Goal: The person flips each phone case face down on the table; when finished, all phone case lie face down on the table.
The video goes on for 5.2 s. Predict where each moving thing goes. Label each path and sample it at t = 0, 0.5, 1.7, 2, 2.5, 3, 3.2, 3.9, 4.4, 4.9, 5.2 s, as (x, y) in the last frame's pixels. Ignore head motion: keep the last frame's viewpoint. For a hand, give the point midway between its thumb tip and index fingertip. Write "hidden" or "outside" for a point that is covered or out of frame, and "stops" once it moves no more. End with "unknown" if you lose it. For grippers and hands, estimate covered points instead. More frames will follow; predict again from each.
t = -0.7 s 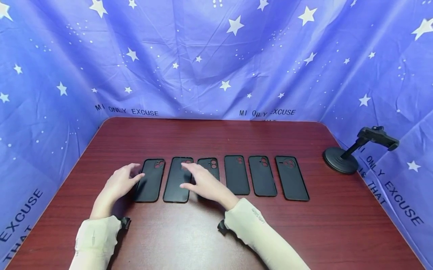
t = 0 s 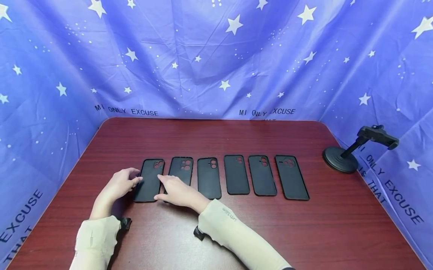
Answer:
black phone case: (150, 180) (148, 179) (147, 174) (150, 172) (154, 172) (153, 175) (152, 176) (150, 177) stops
left hand: (142, 177) (139, 178) (141, 168) (146, 169) (151, 174) (146, 177) (145, 177) (141, 176) (139, 177) (151, 170) (160, 168)
right hand: (157, 186) (157, 185) (148, 179) (149, 177) (151, 178) (159, 177) (160, 179) (157, 179) (157, 180) (173, 171) (186, 163)

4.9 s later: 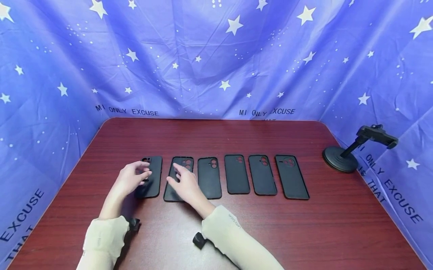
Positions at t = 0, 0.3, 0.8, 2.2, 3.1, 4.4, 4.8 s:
left hand: (152, 169) (161, 167) (172, 171) (170, 172) (172, 165) (179, 169) (180, 173)
right hand: (173, 170) (187, 163) (189, 166) (185, 168) (182, 167) stops

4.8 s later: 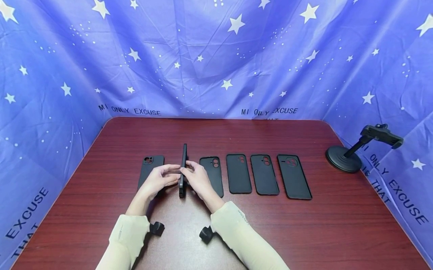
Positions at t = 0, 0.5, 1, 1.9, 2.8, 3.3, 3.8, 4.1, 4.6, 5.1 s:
left hand: (182, 172) (181, 172) (178, 171) (174, 170) (197, 165) (205, 169) (203, 168) stops
right hand: (184, 165) (190, 163) (196, 166) (190, 171) (216, 160) (220, 166) (220, 166) (220, 165) (218, 165) (215, 167)

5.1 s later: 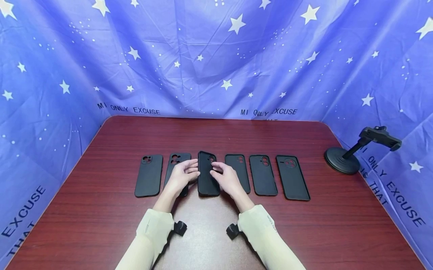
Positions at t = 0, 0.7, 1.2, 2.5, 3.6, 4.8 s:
left hand: (201, 167) (207, 165) (209, 168) (203, 169) (207, 160) (234, 167)
right hand: (214, 167) (211, 164) (210, 166) (218, 165) (227, 159) (246, 162)

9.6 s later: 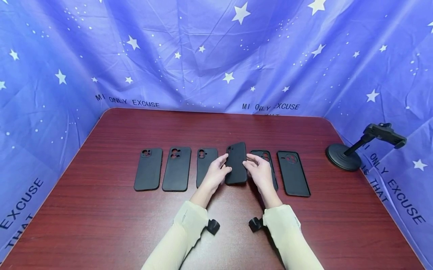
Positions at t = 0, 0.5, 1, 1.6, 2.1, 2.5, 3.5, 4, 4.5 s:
black phone case: (264, 171) (264, 171) (264, 171) (264, 171) (264, 170) (264, 167) (262, 166) (262, 164) (262, 162)
left hand: (232, 161) (232, 161) (234, 159) (256, 160) (261, 165) (259, 163) (252, 157) (253, 157) (257, 159)
right hand: (247, 158) (248, 163) (253, 159) (273, 156) (274, 159) (275, 158) (271, 158) (268, 157) (264, 155)

